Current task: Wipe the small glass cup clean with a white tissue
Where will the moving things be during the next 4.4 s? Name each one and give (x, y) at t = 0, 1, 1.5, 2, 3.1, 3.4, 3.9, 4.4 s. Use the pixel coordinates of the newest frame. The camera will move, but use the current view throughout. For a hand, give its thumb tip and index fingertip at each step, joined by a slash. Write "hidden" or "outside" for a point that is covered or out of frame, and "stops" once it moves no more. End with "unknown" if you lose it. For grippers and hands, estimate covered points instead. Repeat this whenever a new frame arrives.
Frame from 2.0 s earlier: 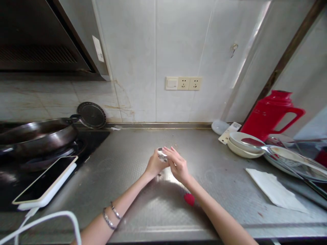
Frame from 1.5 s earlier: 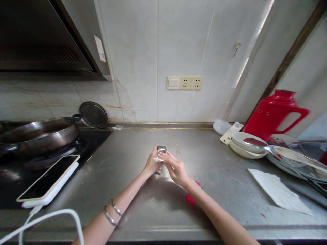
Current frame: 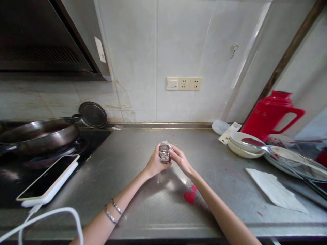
small clear glass cup: (165, 153) (168, 159) (165, 156) (163, 151) (163, 152) (166, 153) stops
small white tissue: (168, 145) (170, 150) (163, 153) (163, 153) (167, 150) (172, 150) (167, 145) (167, 145)
left hand: (171, 164)/(163, 143) (170, 167)/(169, 152) (173, 164)/(170, 156) (170, 159)/(165, 153) (172, 158)/(166, 153) (173, 160)/(168, 154) (171, 153)/(170, 156) (172, 170)/(162, 141)
right hand: (168, 152)/(165, 145) (171, 151)/(165, 149) (170, 157)/(162, 153) (170, 156)/(163, 152) (172, 153)/(165, 151) (175, 150)/(170, 149) (166, 163)/(165, 143) (162, 162)/(164, 146)

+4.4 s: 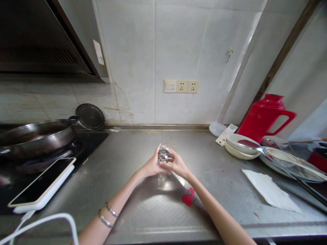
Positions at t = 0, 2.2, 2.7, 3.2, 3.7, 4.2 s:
small white tissue: (165, 148) (165, 149) (161, 155) (161, 162) (164, 148) (167, 146)
left hand: (170, 173)/(160, 143) (173, 166)/(167, 152) (169, 161)/(165, 155) unknown
right hand: (160, 164)/(162, 148) (170, 151)/(165, 152) (166, 160)/(160, 156) (166, 164)/(161, 164) (170, 158)/(163, 149) (165, 164)/(164, 148)

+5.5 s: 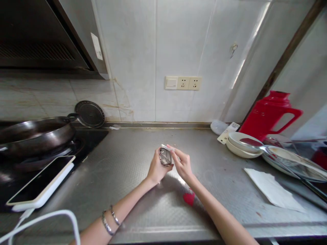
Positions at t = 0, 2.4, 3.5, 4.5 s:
left hand: (173, 165)/(164, 149) (173, 162)/(166, 154) (170, 159)/(166, 155) unknown
right hand: (172, 152)/(166, 149) (172, 152)/(166, 149) (168, 162)/(161, 149) (170, 149)/(165, 146)

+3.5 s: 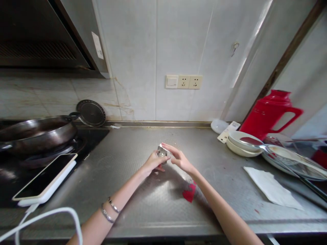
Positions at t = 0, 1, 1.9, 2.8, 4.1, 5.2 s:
small white tissue: (162, 146) (168, 144) (157, 155) (159, 155) (173, 147) (170, 144)
right hand: (168, 160)/(161, 147) (170, 148)/(165, 144) (164, 164)/(155, 160) (164, 163)/(156, 160) (176, 145)/(169, 144) (164, 155)/(166, 141)

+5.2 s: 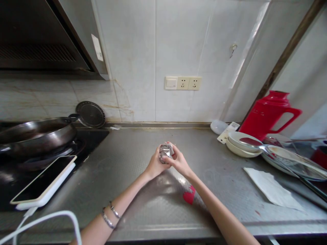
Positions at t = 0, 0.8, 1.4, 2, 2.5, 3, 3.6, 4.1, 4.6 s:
small clear glass cup: (165, 153) (163, 157) (163, 154) (163, 154) (163, 154) (163, 157) (162, 156) (162, 158) (164, 164)
small white tissue: (170, 145) (164, 150) (168, 150) (159, 156) (175, 150) (166, 148) (157, 156) (161, 169) (169, 166)
right hand: (163, 156)/(165, 143) (168, 159)/(160, 154) (171, 154)/(164, 149) (164, 162)/(157, 157) (182, 144)/(176, 151) (168, 150)/(164, 148) (163, 165)/(155, 156) (171, 179)/(162, 172) (178, 179)/(171, 170)

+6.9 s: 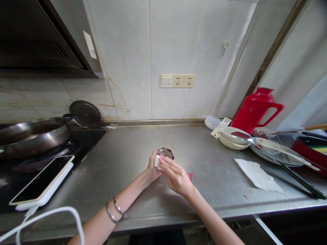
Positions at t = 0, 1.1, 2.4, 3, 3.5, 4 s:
small white tissue: (158, 162) (168, 148) (164, 154) (161, 159) (154, 162) (160, 157)
right hand: (167, 171)/(156, 166) (171, 154)/(166, 148) (173, 164)/(162, 156) (172, 167)/(159, 160) (165, 172)/(153, 164) (169, 167)/(159, 157)

